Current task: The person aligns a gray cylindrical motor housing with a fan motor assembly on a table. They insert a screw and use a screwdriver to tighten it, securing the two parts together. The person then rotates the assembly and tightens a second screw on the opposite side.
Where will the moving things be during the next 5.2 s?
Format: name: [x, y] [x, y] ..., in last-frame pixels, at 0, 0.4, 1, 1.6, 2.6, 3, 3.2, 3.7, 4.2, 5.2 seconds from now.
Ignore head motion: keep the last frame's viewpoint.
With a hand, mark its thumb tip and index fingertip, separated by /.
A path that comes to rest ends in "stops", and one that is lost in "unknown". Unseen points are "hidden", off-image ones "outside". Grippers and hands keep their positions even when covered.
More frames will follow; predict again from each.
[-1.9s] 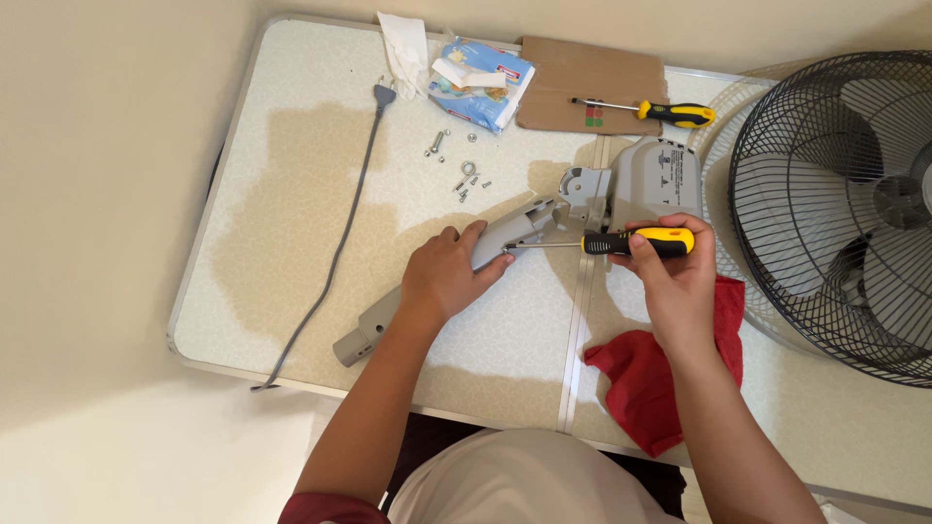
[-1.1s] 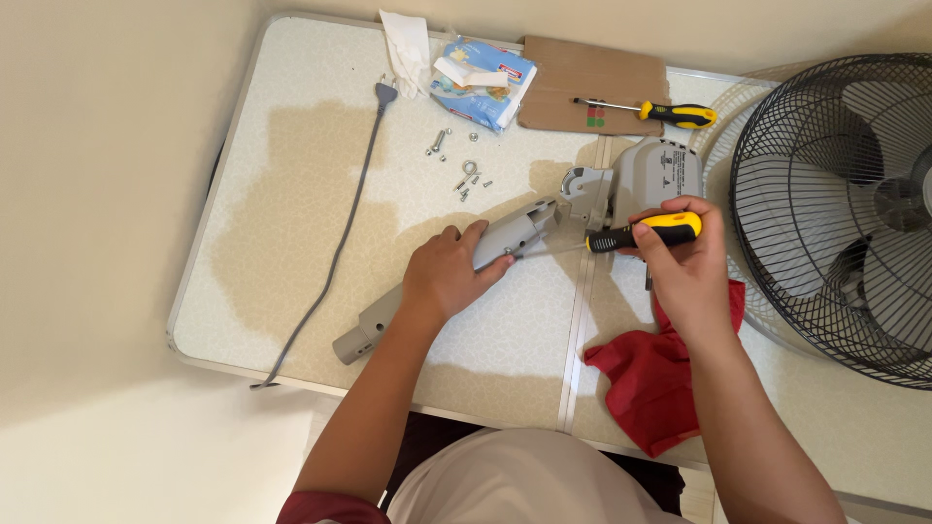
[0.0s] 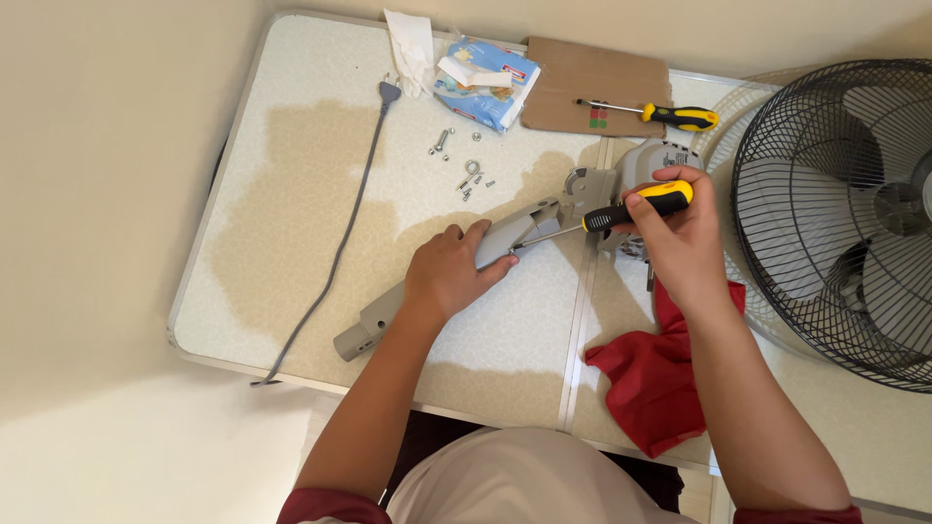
yellow and black screwdriver: [610, 217] [611, 214] [609, 212] [610, 209] [632, 267] [618, 280] [619, 279] [618, 280] [618, 278] [623, 299]
right hand: [635, 199]/[656, 175] [637, 194]/[659, 170] [633, 193]/[655, 169] [632, 184]/[653, 159] [670, 266]/[701, 254] [653, 281]/[674, 275] [654, 279]/[673, 274] [656, 278]/[673, 274] [661, 275]/[673, 273] [645, 319]/[686, 309]

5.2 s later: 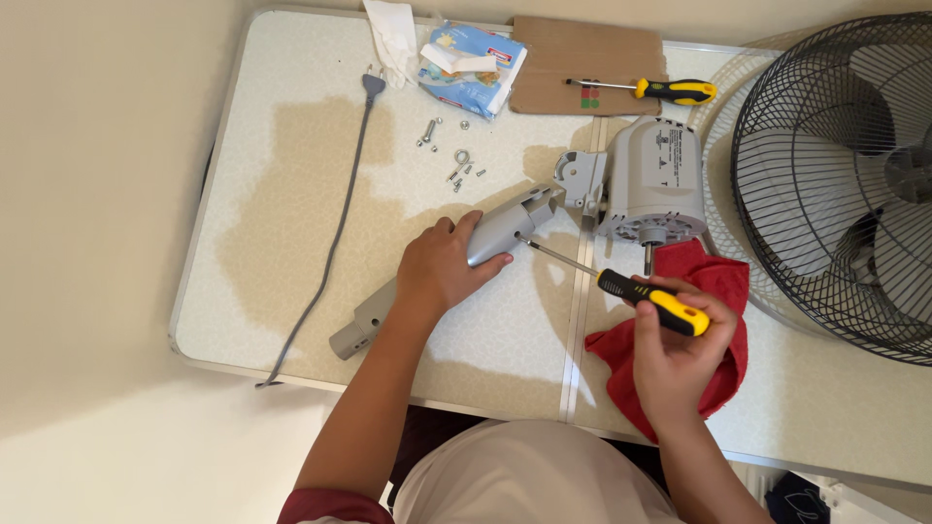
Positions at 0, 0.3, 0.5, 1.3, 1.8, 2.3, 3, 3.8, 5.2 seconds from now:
yellow and black screwdriver: [619, 287] [608, 285] [602, 285] [568, 275] [574, 282] [575, 292] [582, 286] [575, 294] [575, 288]
right hand: [642, 307]/[684, 295] [621, 312]/[666, 302] [614, 311]/[656, 301] [564, 297]/[594, 283] [584, 316]/[613, 285] [592, 323]/[606, 294] [606, 318]/[631, 297] [587, 336]/[623, 298] [596, 333]/[616, 297]

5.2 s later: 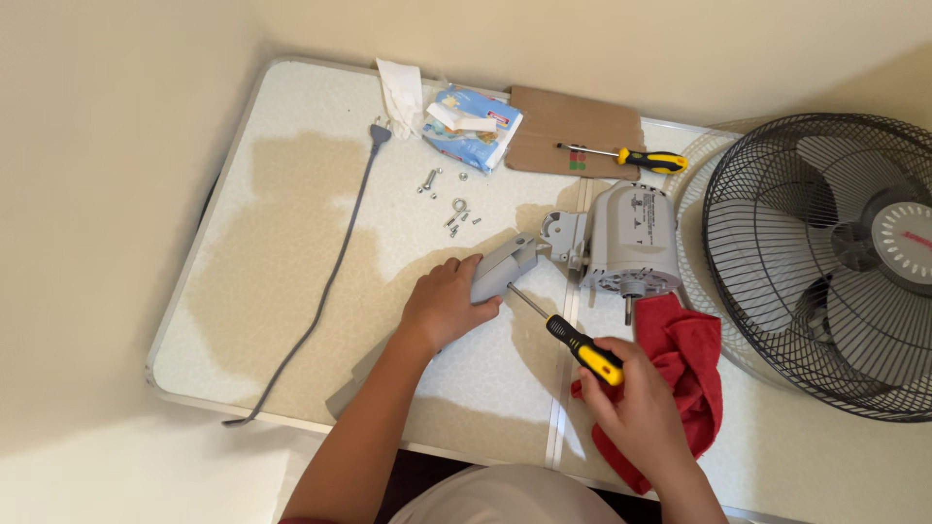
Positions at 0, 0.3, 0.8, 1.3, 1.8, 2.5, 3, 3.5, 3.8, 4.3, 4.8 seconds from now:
right hand: [587, 376]/[605, 343] [585, 378]/[609, 344] [590, 369]/[607, 338] [589, 370]/[609, 341] [594, 363]/[614, 331] [581, 369]/[600, 335] [572, 374]/[598, 342] [573, 364]/[593, 337] [574, 360]/[592, 327] [564, 367]/[590, 340] [566, 361]/[581, 343]

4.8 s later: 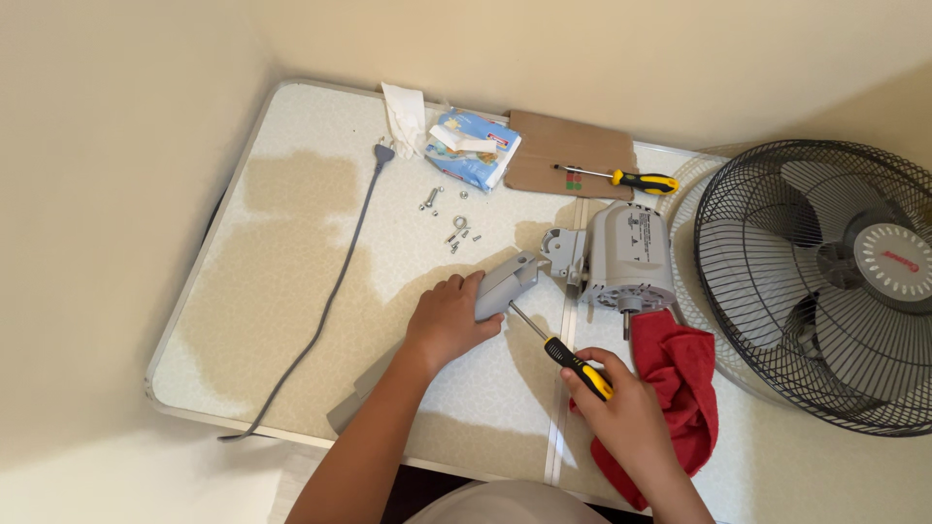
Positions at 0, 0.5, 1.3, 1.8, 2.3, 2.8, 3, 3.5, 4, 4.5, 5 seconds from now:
right hand: [566, 378]/[580, 361] [575, 373]/[584, 341] [563, 378]/[576, 354] [560, 385]/[577, 351] [566, 377]/[573, 358] [561, 373]/[559, 361] [563, 375]/[572, 349] [560, 369]/[564, 347] [558, 369]/[556, 356] [555, 380]/[559, 360] [557, 380]/[569, 350]

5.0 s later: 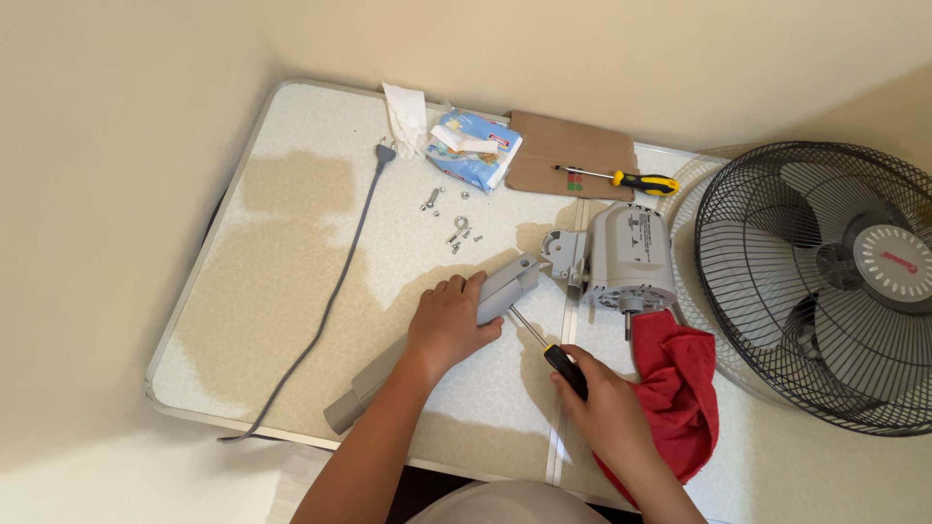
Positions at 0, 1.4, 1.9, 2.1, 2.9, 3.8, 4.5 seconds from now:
left hand: [497, 324]/[477, 275] [496, 326]/[477, 276] [497, 326]/[478, 276] [497, 326]/[478, 276] [498, 327]/[478, 277] [495, 328]/[477, 276] [498, 326]/[499, 269]
right hand: [557, 379]/[569, 350] [555, 388]/[564, 354] [550, 382]/[555, 351] [551, 385]/[562, 352] [552, 385]/[562, 355] [550, 378]/[553, 354] [547, 377]/[550, 348]

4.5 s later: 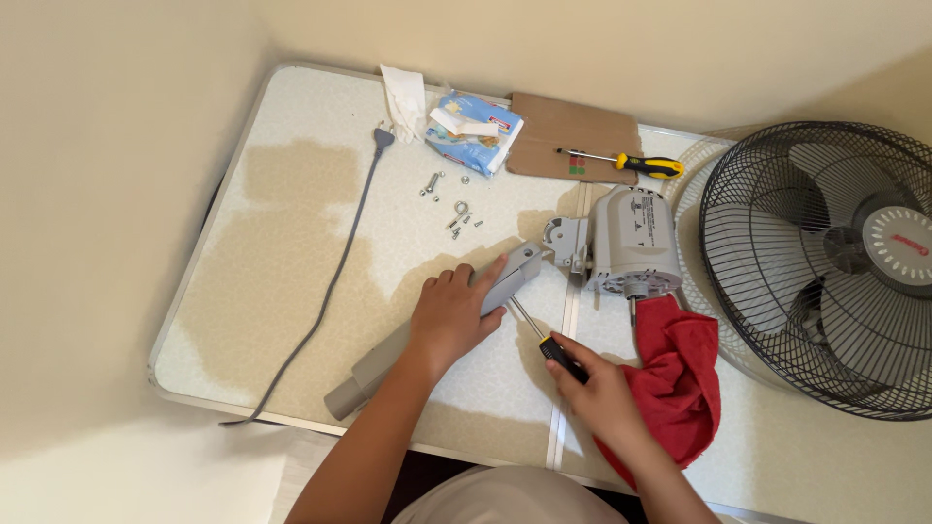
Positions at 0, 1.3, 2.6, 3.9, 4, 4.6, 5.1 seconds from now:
gray cylindrical fan neck housing: [491, 293] [501, 283] [501, 276] stops
left hand: [501, 313]/[502, 256] [505, 300]/[519, 259] [513, 284]/[505, 249] stops

